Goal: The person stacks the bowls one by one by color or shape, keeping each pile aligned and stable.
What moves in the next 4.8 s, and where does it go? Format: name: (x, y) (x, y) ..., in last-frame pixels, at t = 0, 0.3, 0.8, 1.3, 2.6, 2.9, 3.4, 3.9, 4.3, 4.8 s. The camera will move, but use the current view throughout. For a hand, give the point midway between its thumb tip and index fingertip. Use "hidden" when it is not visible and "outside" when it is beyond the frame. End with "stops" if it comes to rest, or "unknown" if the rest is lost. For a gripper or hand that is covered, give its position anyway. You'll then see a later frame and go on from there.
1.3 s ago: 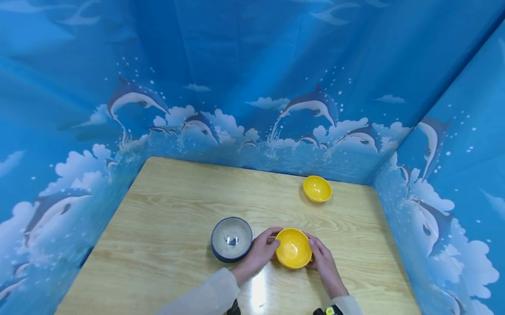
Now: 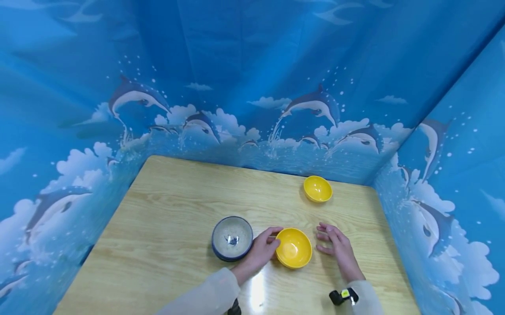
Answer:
right hand: (324, 223) (328, 218) (332, 212) (337, 207) (337, 190) (334, 190) (331, 190) stops

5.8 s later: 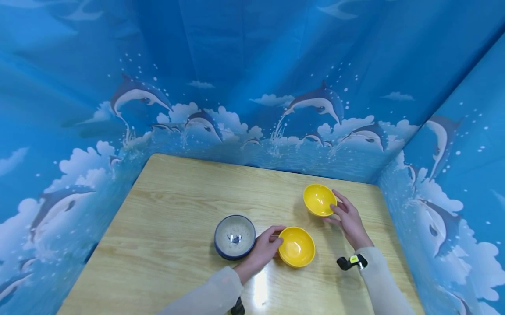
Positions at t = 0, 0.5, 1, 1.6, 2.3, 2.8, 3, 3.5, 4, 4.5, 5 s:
small yellow bowl: (320, 200) (318, 206) (316, 215) (313, 223) (310, 228) (306, 235) (305, 236) (302, 241) (301, 242) stops
right hand: (332, 197) (331, 201) (327, 207) (323, 214) (320, 218) (315, 223) (314, 224) (311, 226) (309, 228) (308, 230) (307, 232)

